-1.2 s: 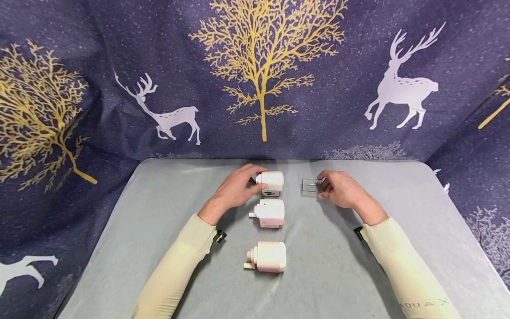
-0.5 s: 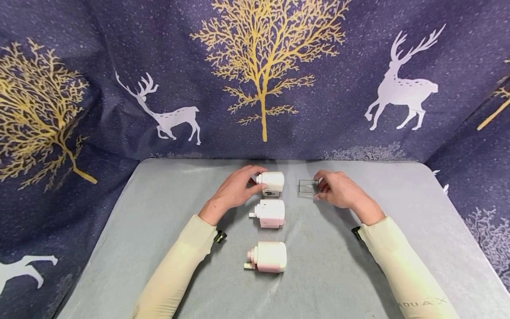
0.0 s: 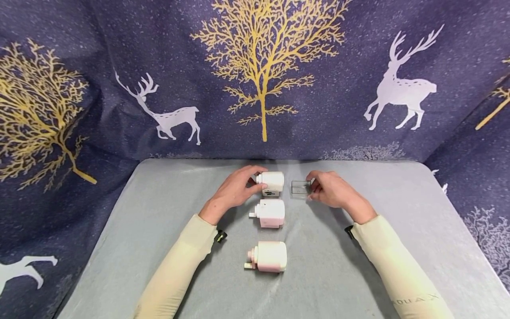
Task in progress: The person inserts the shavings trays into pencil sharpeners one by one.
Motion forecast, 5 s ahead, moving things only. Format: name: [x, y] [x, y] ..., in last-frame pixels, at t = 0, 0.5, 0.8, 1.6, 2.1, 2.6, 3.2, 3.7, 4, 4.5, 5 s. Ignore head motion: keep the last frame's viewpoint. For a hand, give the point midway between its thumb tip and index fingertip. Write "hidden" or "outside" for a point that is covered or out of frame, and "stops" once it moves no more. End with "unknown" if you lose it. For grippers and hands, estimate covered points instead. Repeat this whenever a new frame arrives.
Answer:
clear plastic shavings tray: [301, 190] [296, 189] [293, 189] [289, 189] [288, 188] [288, 188] stops
right hand: [308, 190] [302, 190] [299, 191] [295, 189] [293, 188] [291, 188] [287, 189] [287, 194] stops

